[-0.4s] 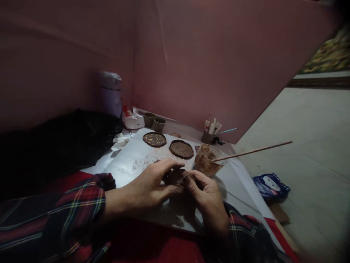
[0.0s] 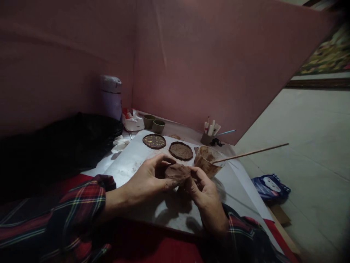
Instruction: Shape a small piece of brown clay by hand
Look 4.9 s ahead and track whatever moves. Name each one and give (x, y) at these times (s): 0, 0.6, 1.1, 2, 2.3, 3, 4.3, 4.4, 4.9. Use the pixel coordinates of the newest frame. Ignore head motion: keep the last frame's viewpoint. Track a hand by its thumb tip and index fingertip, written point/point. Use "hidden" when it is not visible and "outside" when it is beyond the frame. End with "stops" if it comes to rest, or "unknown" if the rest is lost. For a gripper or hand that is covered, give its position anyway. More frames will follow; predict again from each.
small lump of brown clay: (178, 174) (178, 175) (178, 177) (178, 181) (180, 178) (176, 176) (178, 179) (179, 177) (182, 180)
left hand: (183, 183)/(181, 168) (184, 183)/(184, 170) (182, 177)/(184, 169) (180, 178)/(184, 180) (180, 177)/(183, 165) (183, 186)/(182, 171) (180, 180)/(182, 174) (180, 179)/(183, 172) (183, 184)/(184, 166)
right hand: (186, 174)/(182, 169) (183, 178)/(181, 172) (183, 178)/(180, 177) (181, 178)/(181, 185) (188, 174)/(183, 179) (181, 179)/(180, 175) (193, 174)/(190, 184) (196, 172)/(188, 181) (190, 174)/(185, 182)

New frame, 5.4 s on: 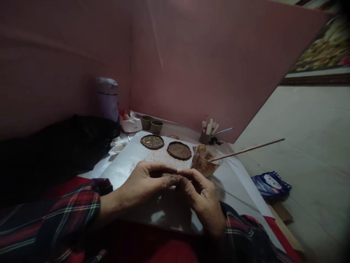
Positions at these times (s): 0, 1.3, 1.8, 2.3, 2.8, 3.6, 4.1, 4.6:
left hand: (180, 179)/(182, 175) (179, 184)/(179, 176) (178, 187)/(183, 177) (178, 181)/(180, 180) (178, 180)/(182, 177) (176, 181)/(180, 174) (177, 183)/(181, 185) (176, 179)/(183, 176)
right hand: (180, 178)/(177, 177) (185, 176)/(176, 179) (181, 181)/(176, 172) (181, 181)/(176, 177) (182, 181)/(179, 168) (182, 179)/(179, 177) (178, 185)/(176, 172) (177, 182)/(173, 172)

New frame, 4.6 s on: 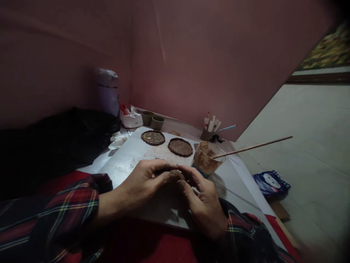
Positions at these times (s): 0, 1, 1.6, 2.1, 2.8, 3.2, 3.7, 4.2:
small lump of brown clay: (176, 178) (176, 174) (172, 178) (176, 175) (171, 179) (177, 174) (172, 172) (180, 179)
left hand: (178, 175)/(184, 172) (180, 184)/(183, 167) (179, 189)/(179, 178) (179, 181)/(181, 172) (175, 183)/(178, 182) (179, 176)/(179, 163) (171, 175)/(174, 169) (172, 176)/(182, 165)
right hand: (179, 179)/(174, 167) (181, 177)/(181, 165) (178, 181)/(181, 174) (182, 176)/(182, 171) (179, 178)/(179, 178) (189, 172)/(184, 168) (181, 175)/(176, 172) (184, 171)/(177, 173)

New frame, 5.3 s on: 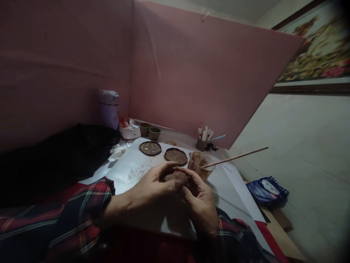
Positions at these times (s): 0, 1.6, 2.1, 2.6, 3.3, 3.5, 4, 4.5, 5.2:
small lump of brown clay: (176, 180) (164, 168) (168, 165) (175, 176) (173, 180) stops
left hand: (181, 182)/(182, 165) (169, 160)/(168, 174) (166, 158)/(175, 170) unknown
right hand: (178, 185)/(177, 168) (179, 178)/(174, 168) (177, 182)/(178, 163) (177, 184)/(176, 167) (172, 189)/(176, 172) (171, 189)/(174, 173) (176, 190)/(178, 171) (175, 186)/(174, 168) (173, 188)/(175, 183)

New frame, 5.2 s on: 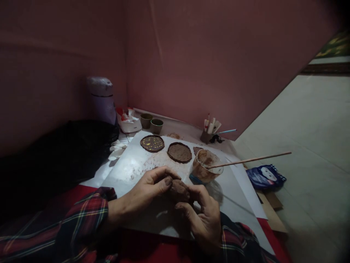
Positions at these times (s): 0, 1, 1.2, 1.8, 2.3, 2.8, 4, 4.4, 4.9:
small lump of brown clay: (179, 191) (178, 191) (177, 195) (178, 192) (177, 194) (176, 198) (174, 198) (178, 199) (179, 193)
left hand: (174, 179)/(179, 180) (181, 189)/(185, 179) (182, 195)/(188, 185) (178, 181)/(185, 179) (181, 205)/(184, 182) (180, 213)/(184, 192) (176, 215)/(185, 187) (176, 206)/(183, 179) (180, 209)/(183, 175)
right hand: (179, 200)/(181, 194) (183, 204)/(187, 196) (179, 203)/(187, 214) (180, 203)/(185, 213) (194, 205)/(190, 209) (183, 209)/(187, 211) (183, 201)/(184, 217) (186, 209)/(182, 190) (186, 199)/(183, 191)

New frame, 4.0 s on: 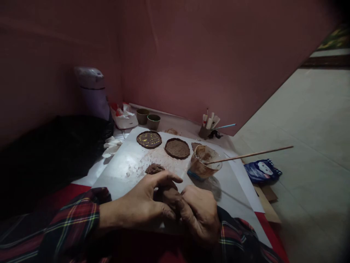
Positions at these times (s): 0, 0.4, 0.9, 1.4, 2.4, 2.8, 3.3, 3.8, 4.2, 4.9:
small lump of brown clay: (170, 196) (174, 197) (176, 191) (178, 194) (174, 195) (180, 189) (174, 188) (171, 191) (169, 188) (165, 184)
left hand: (172, 214)/(182, 184) (172, 204)/(180, 176) (176, 207)/(180, 171) (175, 200)/(181, 195) (174, 205)/(179, 197) (172, 199)/(180, 181) (177, 202)/(179, 173) (176, 204)/(182, 173) (181, 202)/(187, 175) (178, 190)/(179, 185)
right hand: (179, 200)/(181, 216) (182, 208)/(179, 187) (183, 197)/(180, 189) (183, 205)/(184, 179) (180, 203)/(176, 194) (191, 184)/(188, 176) (181, 191)/(180, 181) (182, 193)/(176, 182) (184, 193)/(176, 179) (185, 192)/(175, 180)

